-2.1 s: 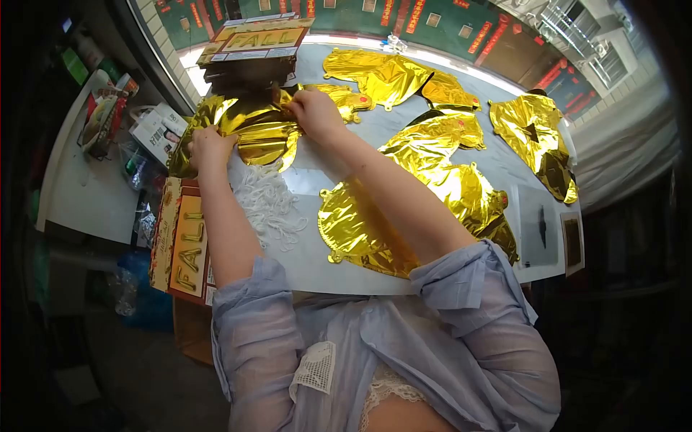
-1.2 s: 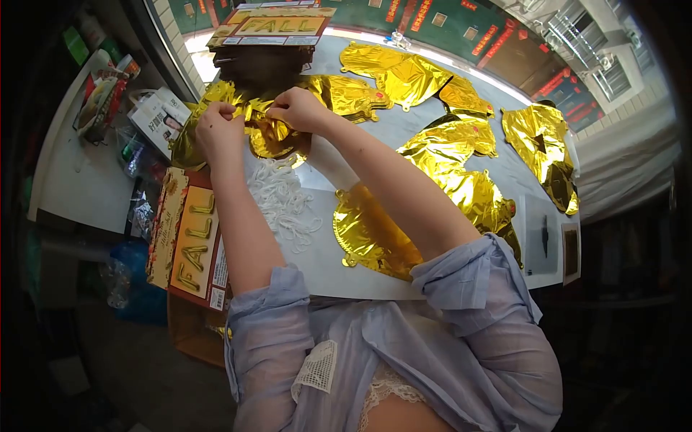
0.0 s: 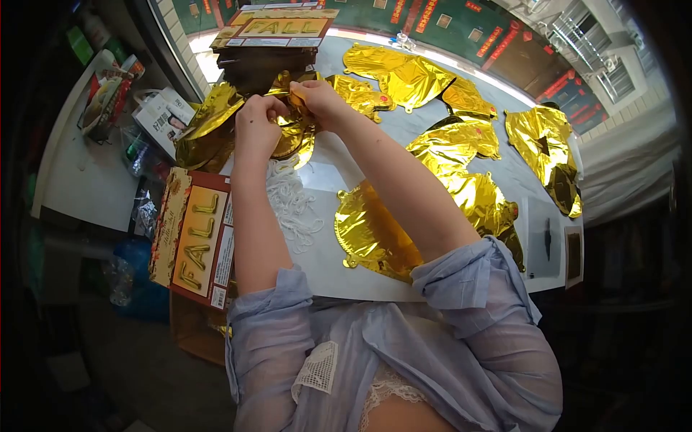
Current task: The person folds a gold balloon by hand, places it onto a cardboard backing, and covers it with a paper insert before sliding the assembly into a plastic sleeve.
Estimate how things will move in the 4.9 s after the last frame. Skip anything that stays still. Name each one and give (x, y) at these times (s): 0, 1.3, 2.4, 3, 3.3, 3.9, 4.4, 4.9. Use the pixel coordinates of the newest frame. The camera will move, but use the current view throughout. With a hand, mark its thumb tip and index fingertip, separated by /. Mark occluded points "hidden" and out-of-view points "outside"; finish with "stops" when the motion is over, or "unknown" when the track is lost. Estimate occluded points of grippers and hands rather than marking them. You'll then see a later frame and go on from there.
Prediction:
gold foil letter balloon: (290, 119) (528, 252) (505, 288) (516, 308) (504, 288) (456, 240) (453, 237) (453, 235)
left hand: (273, 127)/(275, 113) (416, 220)/(408, 164) (463, 322)/(487, 259) (467, 369)/(515, 329) (424, 342)/(464, 279) (338, 211)/(344, 196) (330, 205)/(332, 196) (333, 199)/(337, 194)
right hand: (287, 82)/(284, 94) (565, 262)/(554, 236) (539, 258)/(546, 229) (517, 295)/(525, 236) (542, 257)/(536, 243) (497, 207)/(508, 188) (494, 204)/(497, 185) (493, 204)/(493, 189)

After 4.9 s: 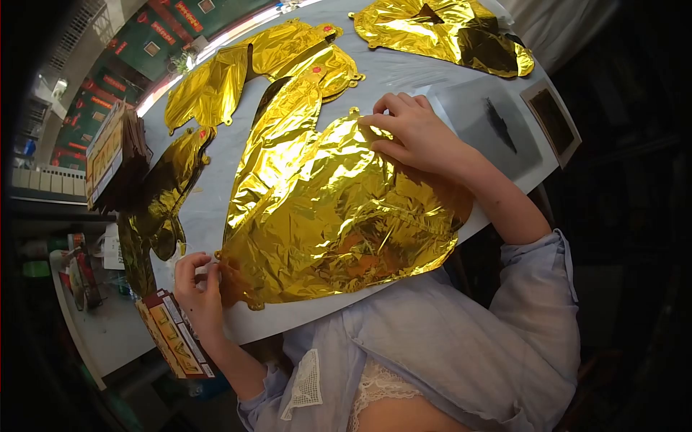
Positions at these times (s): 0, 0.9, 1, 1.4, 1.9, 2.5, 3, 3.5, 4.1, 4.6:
gold foil letter balloon: (341, 218) (347, 214) (347, 214) (347, 213) (347, 214) (322, 214) (314, 218) (328, 212) (328, 216) (320, 217)
left hand: (213, 264)/(210, 260) (288, 250)/(282, 210) stops
right hand: (377, 145)/(367, 126) (378, 147)/(368, 126) (377, 147)/(368, 126) (382, 146)/(373, 120) (448, 256)/(441, 239) (388, 167)/(391, 165) (367, 204)/(377, 197) (453, 172)/(439, 135) (445, 154)/(431, 150) (452, 165)/(430, 147)

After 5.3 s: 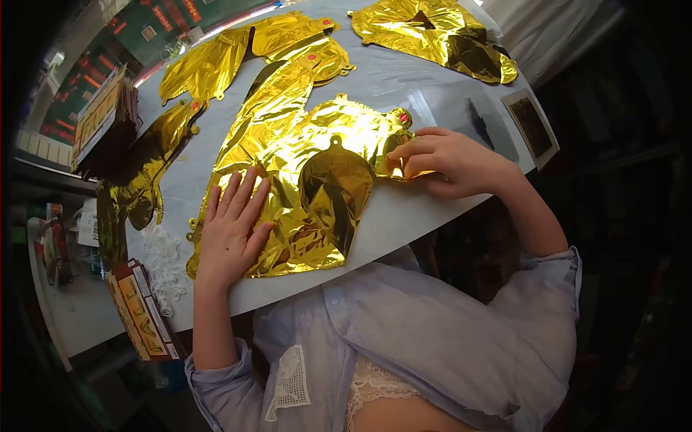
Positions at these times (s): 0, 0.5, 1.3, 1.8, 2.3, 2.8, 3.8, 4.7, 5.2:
gold foil letter balloon: (311, 189) (311, 187) (301, 191) (300, 190) (301, 190) (300, 190) (296, 192) (295, 201) (295, 191)
right hand: (427, 180)/(414, 177) (371, 114)/(366, 115) (349, 104)/(339, 100) (341, 106)/(337, 102) (349, 103)/(345, 98) (345, 101)/(338, 87) (346, 138)/(340, 97) (418, 183)/(401, 189) (373, 147)/(358, 130)

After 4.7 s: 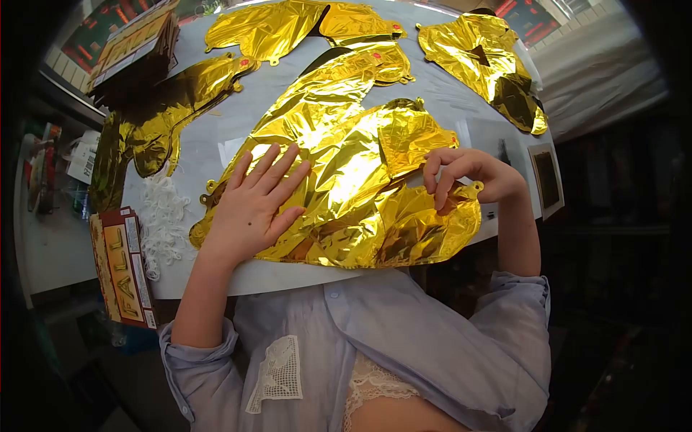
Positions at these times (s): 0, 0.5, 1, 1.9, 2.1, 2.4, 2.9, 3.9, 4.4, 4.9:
gold foil letter balloon: (341, 192) (337, 181) (334, 177) (337, 175) (329, 175) (339, 169) (339, 169) (346, 167) (335, 168) (317, 180)
right hand: (464, 207)/(447, 209) (426, 162)/(416, 141) (397, 140)/(405, 128) (400, 139)/(389, 121) (400, 139)/(391, 120) (399, 139)/(392, 121) (400, 140)/(392, 125) (351, 214)/(358, 153) (363, 169)/(377, 118) unknown

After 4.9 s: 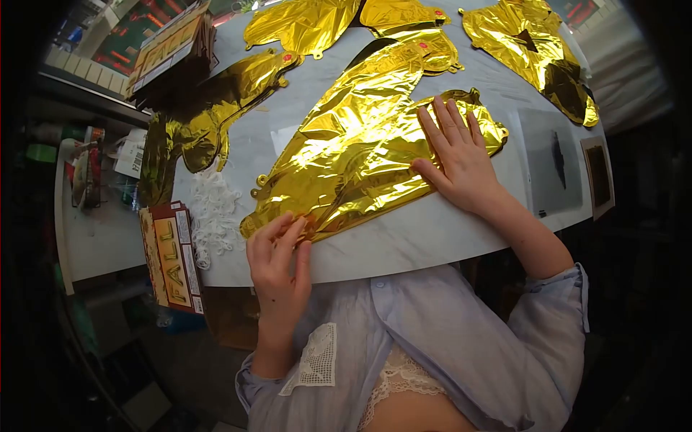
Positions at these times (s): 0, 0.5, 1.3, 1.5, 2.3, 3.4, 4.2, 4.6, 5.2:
layered gold foil balloons: (355, 108) (355, 108) (355, 108) (355, 108) (355, 108) (355, 108) (357, 111) (374, 139) (363, 153)
left hand: (305, 245)/(303, 218) (364, 283)/(348, 232) (365, 283)/(339, 226) (368, 282)/(338, 226) (366, 286)/(336, 228) (329, 221)/(322, 175) (330, 220)/(338, 182) (331, 220)/(339, 183) (330, 219)/(329, 179)

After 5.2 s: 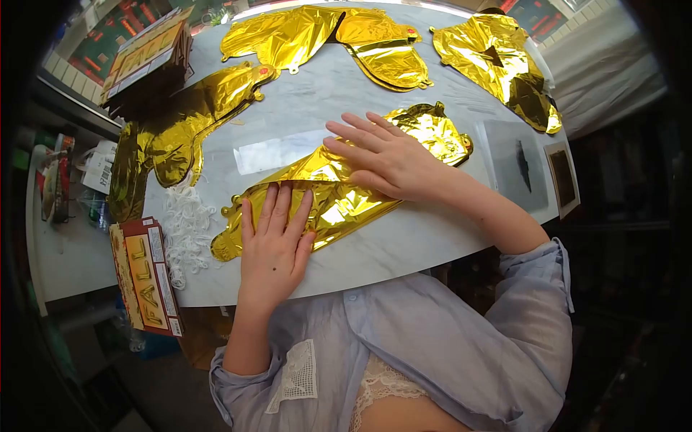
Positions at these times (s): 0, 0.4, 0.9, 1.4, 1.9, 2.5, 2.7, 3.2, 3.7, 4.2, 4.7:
gold foil letter balloon: (341, 189) (342, 185) (349, 178) (348, 177) (352, 175) (351, 176) (348, 177) (350, 177) (337, 187) stops
layered gold foil balloons: (335, 167) (340, 168) (356, 161) (356, 162) (366, 152) (354, 159) (350, 160) (350, 160) (331, 166) stops
left hand: (307, 233)/(306, 193) (266, 226)/(262, 196) (330, 205)/(315, 158) (326, 202)/(316, 158) unknown
right hand: (351, 178)/(330, 140) (356, 188)/(331, 150) (358, 184)/(342, 138) (352, 188)/(339, 139) (375, 156)/(384, 109) (364, 174)/(359, 128) (355, 180)/(351, 129) (370, 170)/(367, 124) (371, 169)/(364, 125) unknown

